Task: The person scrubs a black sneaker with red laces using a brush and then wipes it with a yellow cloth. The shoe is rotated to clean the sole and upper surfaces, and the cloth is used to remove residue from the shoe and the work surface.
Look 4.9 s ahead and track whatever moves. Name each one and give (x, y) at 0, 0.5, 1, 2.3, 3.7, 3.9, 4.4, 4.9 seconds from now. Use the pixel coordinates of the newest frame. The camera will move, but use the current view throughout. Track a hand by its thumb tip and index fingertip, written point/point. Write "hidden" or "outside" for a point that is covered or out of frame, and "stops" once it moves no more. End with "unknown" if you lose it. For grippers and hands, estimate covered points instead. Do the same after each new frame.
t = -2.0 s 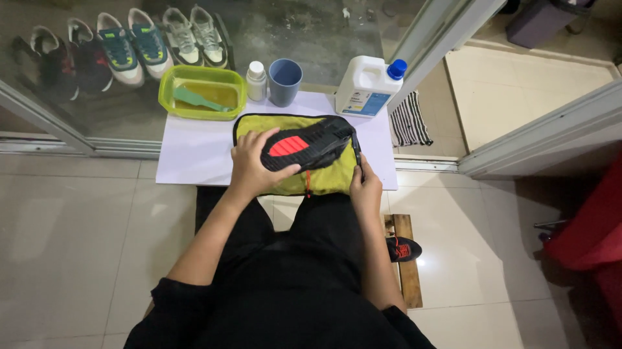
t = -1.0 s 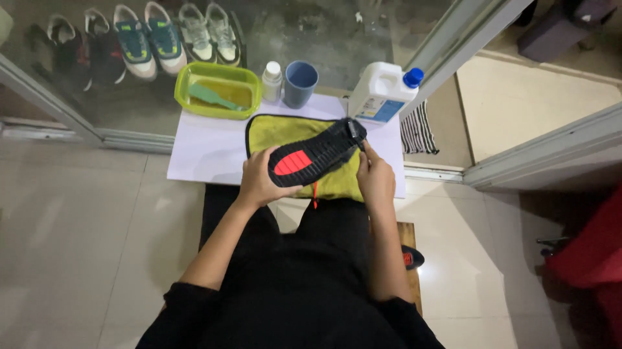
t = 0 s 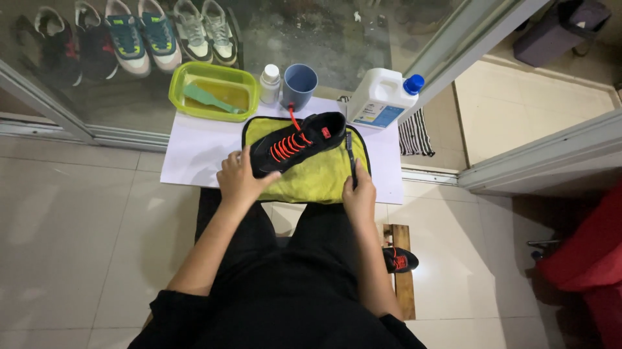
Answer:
black sneaker with red laces: (297, 143) (314, 134) (306, 140) (309, 150) (312, 154) (311, 158) (314, 154) (317, 154)
small black brush: (351, 155) (245, 106) (235, 88) (315, 170) (306, 180) (338, 164) (315, 181) (306, 192)
left hand: (278, 176)/(246, 147) (284, 175)/(264, 142) (281, 175)/(263, 151) (290, 147)/(272, 144) (299, 173)/(285, 146) (300, 182)/(285, 154) (299, 184)/(290, 149) (295, 190)/(295, 157)
right hand: (351, 178)/(359, 157) (261, 119)/(257, 112) (250, 110)/(247, 102) (324, 200)/(322, 184) (316, 211)/(311, 192) (341, 195)/(340, 173) (321, 210)/(321, 190) (314, 212)/(314, 197)

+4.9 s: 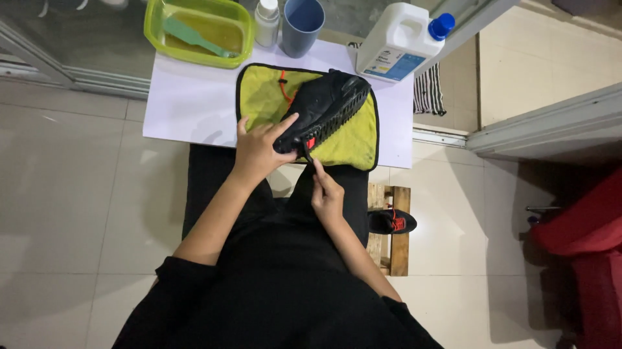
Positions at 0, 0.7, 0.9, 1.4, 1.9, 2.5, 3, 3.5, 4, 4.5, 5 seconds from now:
small black brush: (307, 155) (310, 154) (316, 144) (311, 156) (315, 144) (320, 139) (327, 144) (322, 142) (306, 148) (305, 148) (298, 151)
left hand: (295, 152)/(296, 115) (294, 156)/(298, 115) (295, 155)/(298, 115) (291, 155)/(294, 113) (293, 155)/(296, 113) (293, 155)/(294, 113) (292, 153)/(291, 112) (293, 156)/(300, 114) (289, 156)/(294, 110) (289, 157)/(293, 108) (283, 159)/(291, 107)
right hand: (316, 178)/(316, 161) (319, 178)/(317, 162) (321, 169)/(319, 153) (324, 181)/(320, 165) (323, 171)/(321, 155) (327, 167)/(326, 150) (334, 169)/(333, 153) (327, 167)/(327, 150) (315, 173)/(312, 157) (313, 173)/(310, 157) (309, 176)/(304, 159)

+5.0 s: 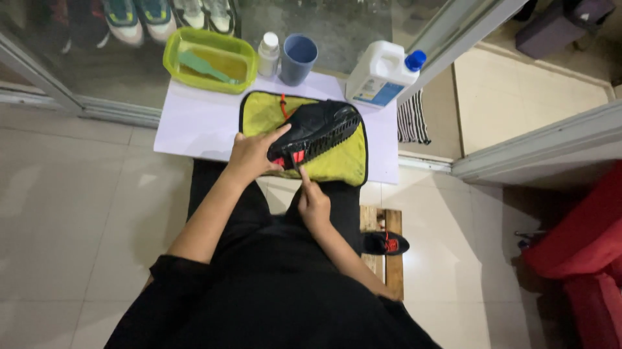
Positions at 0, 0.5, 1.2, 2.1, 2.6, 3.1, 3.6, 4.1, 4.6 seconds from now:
small black brush: (295, 163) (299, 154) (301, 157) (302, 153) (301, 149) (307, 158) (313, 163) (330, 147) (322, 138)
right hand: (305, 187)/(301, 170) (306, 176)/(303, 160) (310, 180)/(307, 164) (309, 175)/(307, 160) (307, 172)/(305, 157) (314, 182)/(314, 167) (324, 190)/(322, 174) (333, 173)/(334, 157) (326, 164)/(325, 147)

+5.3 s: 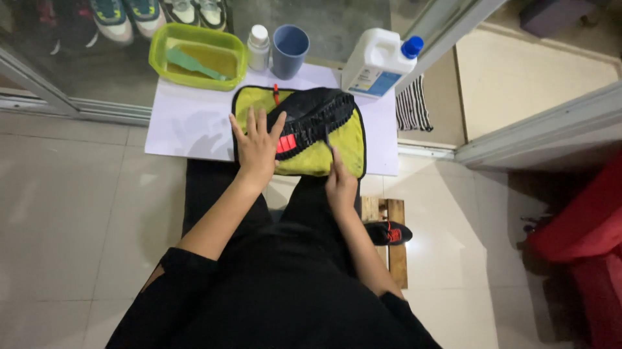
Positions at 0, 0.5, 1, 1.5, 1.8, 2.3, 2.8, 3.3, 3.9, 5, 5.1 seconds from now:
small black brush: (328, 139) (334, 147) (315, 150) (323, 143) (318, 148) (319, 150) (327, 147) (330, 144) (341, 123) (347, 123) (337, 145)
left hand: (274, 168)/(285, 115) (275, 144)/(296, 119) (265, 153)/(284, 110) (264, 147)/(284, 110) (263, 150)/(284, 110) (262, 148)/(283, 109) (263, 149)/(283, 108) (264, 150)/(282, 108) (263, 147)/(281, 108) (294, 119)/(299, 103) (293, 120)/(298, 104)
right hand: (333, 166)/(332, 149) (338, 174)/(340, 156) (323, 179)/(321, 161) (328, 173)/(329, 153) (327, 178)/(325, 158) (327, 179)/(326, 159) (332, 175)/(332, 156) (334, 174)/(335, 154) (342, 151)/(344, 133) (344, 150)/(349, 131) (338, 174)/(341, 155)

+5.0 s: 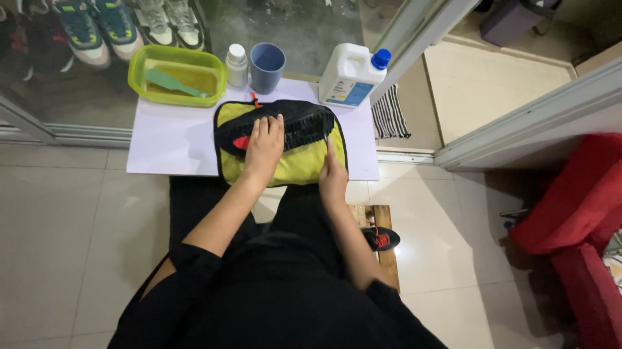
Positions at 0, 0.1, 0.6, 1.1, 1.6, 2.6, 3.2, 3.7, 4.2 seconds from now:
black sneaker with red laces: (285, 126) (284, 126) (284, 126) (285, 138) (284, 138) (281, 137) stops
small black brush: (327, 132) (319, 154) (318, 158) (333, 129) (331, 125) (341, 132) (336, 124) (321, 146) (279, 164)
left hand: (276, 131)/(279, 116) (274, 132)/(279, 116) (276, 133)/(278, 119) (274, 170)/(278, 132) (274, 168)/(276, 132) (273, 166)/(274, 126) (273, 165)/(272, 126) (261, 172)/(268, 117) (261, 169)/(258, 122)
right hand: (326, 158)/(329, 140) (322, 182)/(324, 163) (322, 183)/(323, 166) (337, 158)/(337, 139) (338, 155)/(338, 135) (346, 160)/(342, 148) (337, 154)/(339, 133) (321, 173)/(324, 155) (293, 194)/(285, 173)

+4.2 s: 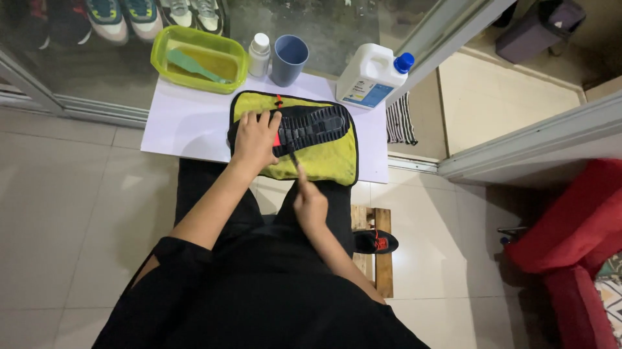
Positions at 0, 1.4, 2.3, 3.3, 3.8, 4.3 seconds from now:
small black brush: (294, 158) (230, 64) (306, 150) (320, 139) (334, 139) (278, 164)
left hand: (275, 161)/(278, 114) (268, 167)/(254, 117) (276, 167)/(256, 124) (275, 170)/(258, 126) (275, 169)/(257, 125) (273, 174)/(262, 127)
right hand: (304, 190)/(299, 168) (252, 86)/(244, 74) (317, 174)/(315, 159) (328, 167)/(324, 150) (339, 162)/(338, 143) (290, 183)/(282, 166)

